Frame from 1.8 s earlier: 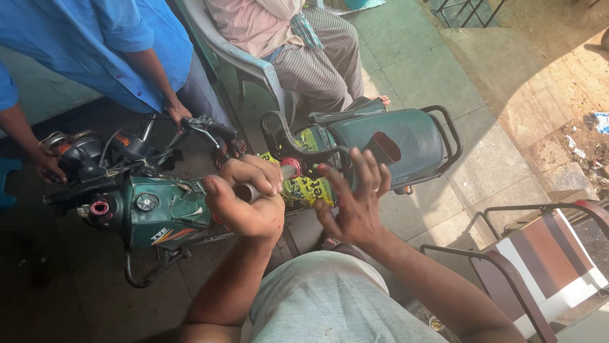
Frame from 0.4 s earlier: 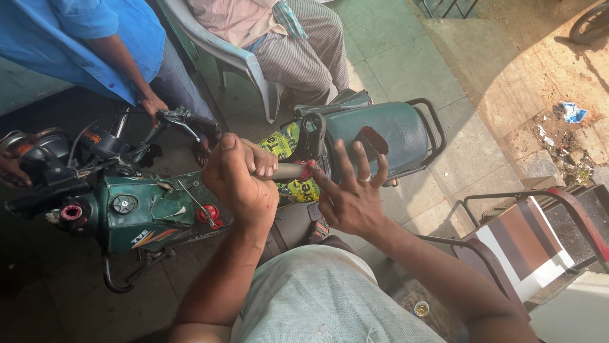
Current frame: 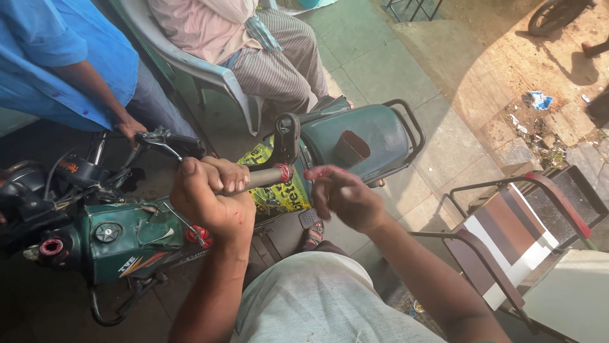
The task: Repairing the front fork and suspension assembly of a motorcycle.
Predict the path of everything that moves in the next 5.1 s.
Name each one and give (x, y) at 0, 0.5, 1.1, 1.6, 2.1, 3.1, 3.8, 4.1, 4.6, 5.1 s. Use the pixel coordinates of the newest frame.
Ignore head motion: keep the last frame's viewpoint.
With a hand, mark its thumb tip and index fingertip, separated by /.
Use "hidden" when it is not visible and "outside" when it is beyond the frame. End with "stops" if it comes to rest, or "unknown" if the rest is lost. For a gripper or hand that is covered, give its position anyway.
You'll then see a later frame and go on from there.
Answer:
steering stem with black fork yoke: (281, 173) (303, 169) (296, 170) (293, 174) (291, 175) (276, 179) (276, 169) (288, 161) (289, 165) (282, 164)
small grey container of red grease: (350, 149) (350, 149) (350, 149) (350, 149) (350, 149) (350, 149) (350, 149) (350, 149) (356, 137) (375, 142)
left hand: (189, 162)/(208, 188) (200, 187)/(221, 209) (186, 190)/(213, 209) (201, 176)/(222, 201) (195, 168)/(215, 195) (184, 137)/(216, 164) (238, 146)/(251, 167) (279, 147)/(284, 163) (297, 155)/(293, 163) (313, 161)/(309, 157)
right hand: (349, 191)/(310, 175) (358, 179)/(303, 184) (370, 197)/(346, 171) (321, 221)/(300, 162) (313, 202)/(302, 159) (315, 180)/(281, 160) (354, 200)/(346, 173) (382, 205)/(395, 177) (354, 163)/(369, 120) (369, 180)/(387, 137)

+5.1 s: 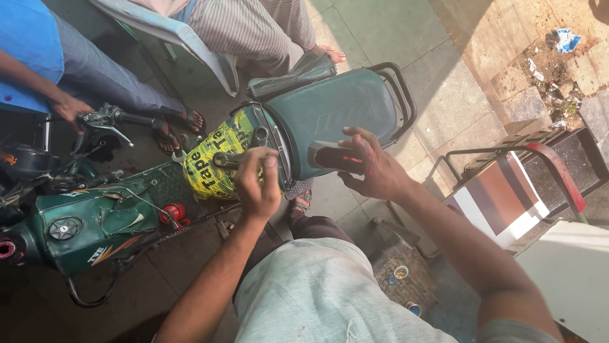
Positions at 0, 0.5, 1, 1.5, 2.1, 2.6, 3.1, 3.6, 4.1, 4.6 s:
steering stem with black fork yoke: (244, 158) (262, 166) (262, 166) (262, 166) (262, 166) (262, 166) (205, 150) outside outside outside
small grey container of red grease: (335, 157) (332, 167) (335, 165) (331, 162) (339, 151) (359, 165) (354, 203) (180, 269) (143, 297) outside
left hand: (272, 163)/(270, 155) (317, 147)/(345, 150) (301, 147)/(326, 134) (295, 145)/(319, 137) (307, 149)/(327, 147) (252, 198)/(246, 186) (233, 123)/(237, 141) outside outside outside
right hand: (341, 175)/(356, 135) (366, 198)/(376, 164) (333, 215)/(328, 212) (332, 214)/(321, 191) (347, 170)/(391, 138) (356, 175)/(397, 144) (350, 209)/(389, 188) (193, 274)/(176, 240) (165, 286)/(127, 274) (176, 230)/(182, 225)

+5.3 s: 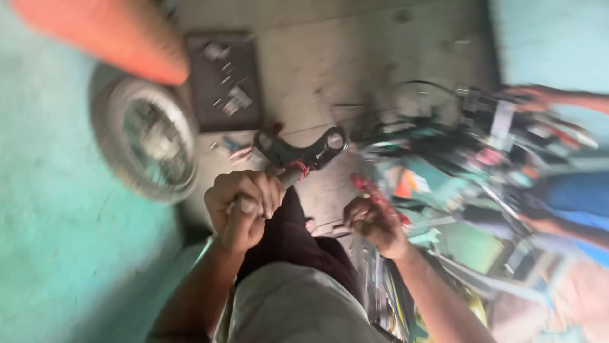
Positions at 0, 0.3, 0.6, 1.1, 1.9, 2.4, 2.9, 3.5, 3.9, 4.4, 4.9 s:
steering stem with black fork yoke: (295, 170) (443, 77) (468, 51) (449, 15) outside outside outside outside outside outside outside
small grey container of red grease: (289, 148) (285, 95) (285, 95) (285, 95) hidden hidden hidden hidden hidden hidden hidden
left hand: (249, 199)/(259, 210) (409, 199)/(396, 186) (450, 216)/(416, 180) (426, 161)/(395, 133) outside outside outside outside outside outside outside
right hand: (358, 228)/(359, 179) (402, 191)/(396, 193) (398, 178)/(392, 170) (414, 139)/(418, 83) (578, 64)/(556, 7) (467, 108)/(453, 70) (419, 132)/(444, 91) (551, 134)/(527, 77) (491, 128)/(484, 94) (452, 121)/(479, 92) (522, 202)/(512, 157)

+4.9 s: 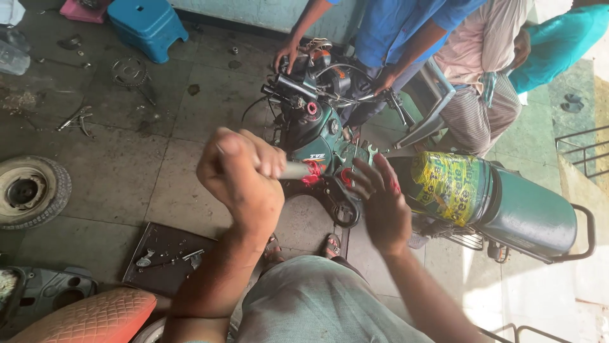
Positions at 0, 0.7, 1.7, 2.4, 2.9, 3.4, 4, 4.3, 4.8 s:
steering stem with black fork yoke: (307, 172) (337, 195) (344, 191) (333, 199) (329, 200) (333, 197) (339, 203) (337, 204) (334, 213)
left hand: (227, 137)/(246, 166) (207, 133)/(255, 169) (196, 123)/(248, 156) (230, 111)/(266, 149) (230, 105)/(263, 146) (220, 113)/(258, 148) (251, 110)/(277, 154) (252, 116)/(276, 159) (285, 276)/(292, 255)
right hand: (405, 190)/(376, 156) (408, 219)/(345, 178) (367, 175)/(359, 139) (356, 191)/(331, 164) (361, 198)/(335, 182) (383, 194)/(361, 171) (350, 195)/(339, 178) (353, 202)/(334, 176) (395, 200)/(363, 158)

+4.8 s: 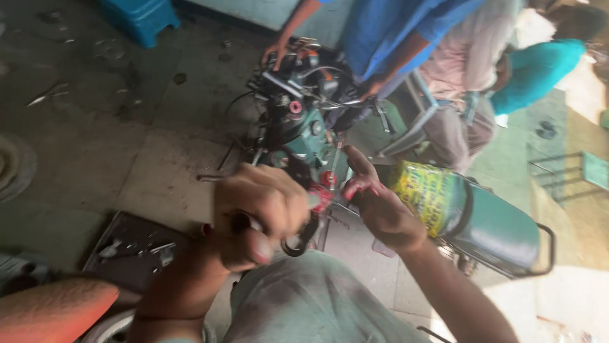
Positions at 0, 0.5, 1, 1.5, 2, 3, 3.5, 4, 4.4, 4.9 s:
steering stem with black fork yoke: (312, 200) (316, 210) (320, 220) (326, 203) (301, 185) (377, 206) (374, 201) (390, 217) (390, 215) (389, 195)
left hand: (256, 253)/(268, 240) (229, 274)/(254, 256) (188, 257)/(238, 251) (199, 282)/(248, 256) (249, 242)/(251, 235) (394, 169)/(366, 184) (389, 167)/(361, 185) (400, 136)/(356, 173) (387, 138)/(357, 174) (405, 140)/(375, 165)
right hand: (376, 202)/(349, 159) (387, 208)/(322, 188) (386, 223)/(341, 204) (367, 240)/(346, 199) (371, 208)/(354, 175) (374, 229)/(379, 195) (334, 240)/(349, 195) (365, 222)/(375, 192) (389, 230)/(387, 202) (375, 217)/(373, 181)

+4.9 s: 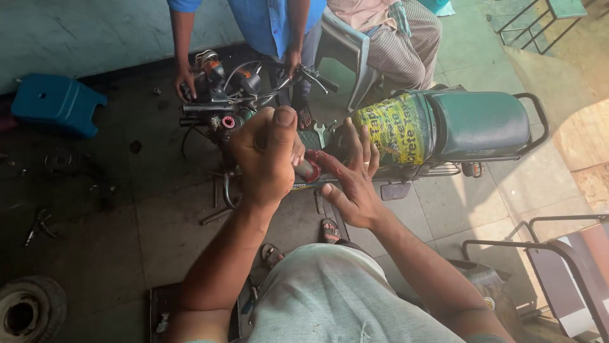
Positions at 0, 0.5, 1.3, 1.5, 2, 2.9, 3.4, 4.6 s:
steering stem with black fork yoke: (307, 170) (295, 165) (312, 167) (332, 178) (313, 190) (195, 175) (116, 174) (60, 156)
left hand: (287, 112)/(281, 148) (266, 108)/(268, 143) (242, 106)/(258, 133) (259, 130)/(270, 147) (241, 143)/(249, 178) (121, 119)/(156, 150) outside/(55, 159) outside
right hand: (324, 189)/(313, 153) (319, 204)/(319, 158) (336, 199)/(355, 159) (380, 164)/(366, 131) (350, 180)/(335, 150) (253, 202)/(245, 158) (221, 188)/(208, 150) (201, 170)/(179, 147)

